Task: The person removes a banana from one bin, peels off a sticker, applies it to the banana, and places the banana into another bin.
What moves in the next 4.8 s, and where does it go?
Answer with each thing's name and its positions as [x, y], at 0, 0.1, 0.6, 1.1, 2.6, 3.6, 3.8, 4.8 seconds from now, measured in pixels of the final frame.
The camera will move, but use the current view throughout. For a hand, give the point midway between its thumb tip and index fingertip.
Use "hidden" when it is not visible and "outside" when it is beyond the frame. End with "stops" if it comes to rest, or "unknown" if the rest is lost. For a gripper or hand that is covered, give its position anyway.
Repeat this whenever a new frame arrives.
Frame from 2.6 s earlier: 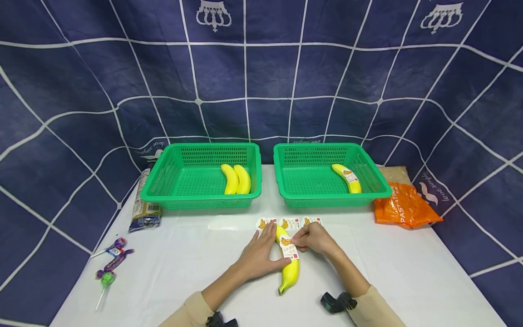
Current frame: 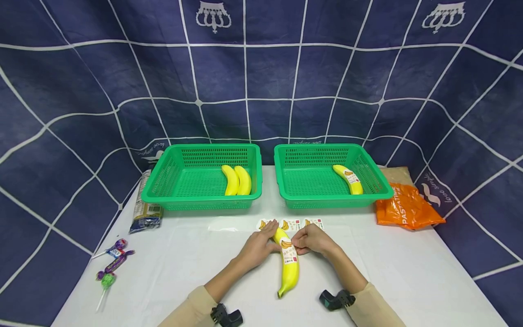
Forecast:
yellow banana with sticker: [290, 261] [290, 261] [290, 261] [290, 261] [290, 262] [289, 262] [289, 263] [327, 246]
left hand: [278, 238] [278, 237] [276, 248] [277, 252] [280, 216] [288, 182] stops
right hand: [290, 247] [290, 247] [289, 247] [289, 244] [281, 249] [282, 252] [283, 257] [316, 234]

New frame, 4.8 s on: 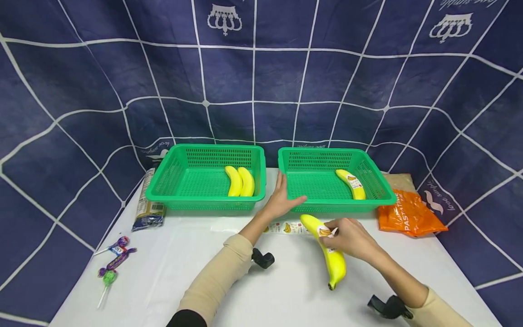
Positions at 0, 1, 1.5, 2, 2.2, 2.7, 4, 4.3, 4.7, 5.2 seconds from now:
yellow banana with sticker: [331, 249] [347, 177] [343, 169] [342, 176] [341, 179] [339, 182] stops
left hand: [293, 185] [293, 186] [293, 185] [293, 185] [293, 185] [294, 186] [294, 185] [293, 185] [292, 181] [224, 176]
right hand: [321, 237] [340, 173] [339, 163] [339, 172] [339, 175] [339, 183] [341, 177] stops

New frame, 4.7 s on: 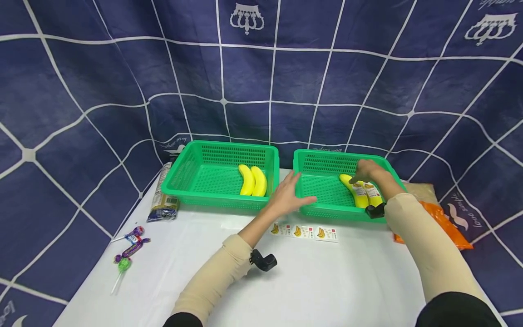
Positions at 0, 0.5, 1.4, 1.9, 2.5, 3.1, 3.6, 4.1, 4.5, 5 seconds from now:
left hand: [305, 184] [237, 175] [173, 177] unknown
right hand: [354, 181] [357, 183] [357, 185] [340, 184] [302, 174] [257, 167] [243, 172] [244, 173] [242, 176] [240, 179]

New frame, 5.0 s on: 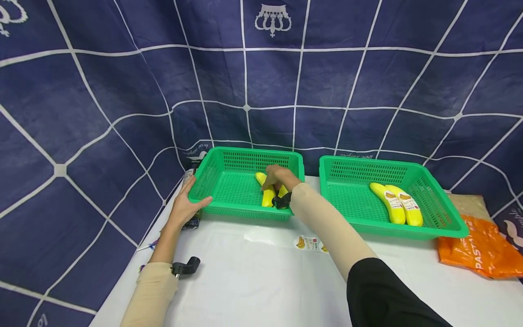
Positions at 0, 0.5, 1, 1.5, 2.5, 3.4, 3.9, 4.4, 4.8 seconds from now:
yellow banana: [269, 189] [269, 189] [272, 184] [281, 179] [320, 224] [331, 286] [332, 292] stops
right hand: [262, 187] [264, 185] [267, 178] [274, 172] [313, 221] [327, 282] [329, 291] stops

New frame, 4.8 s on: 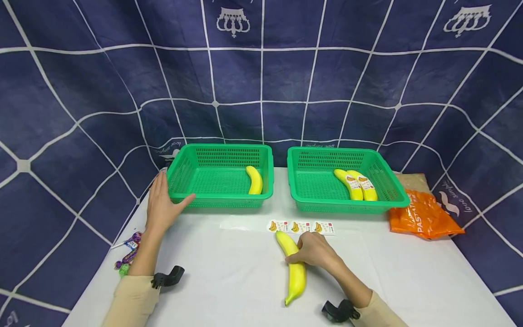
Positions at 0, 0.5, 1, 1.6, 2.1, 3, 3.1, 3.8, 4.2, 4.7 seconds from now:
left hand: [173, 184] [250, 234] [265, 238] unknown
right hand: [291, 264] [291, 264] [291, 264] [289, 261] [288, 236] [272, 230] stops

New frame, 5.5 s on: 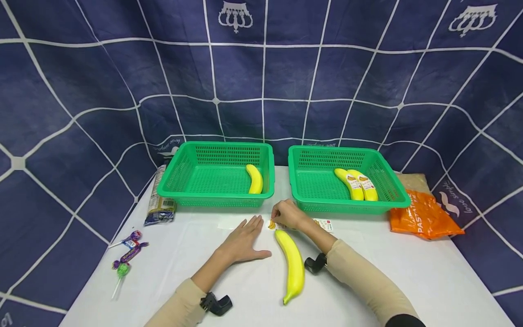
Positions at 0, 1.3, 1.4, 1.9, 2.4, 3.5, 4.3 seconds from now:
white sticker with banana picture: [275, 224] [287, 224] [289, 222] [292, 223] [294, 225] [292, 249] [293, 253]
right hand: [270, 223] [284, 221] [285, 220] [290, 220] [292, 222] [294, 247] [295, 254]

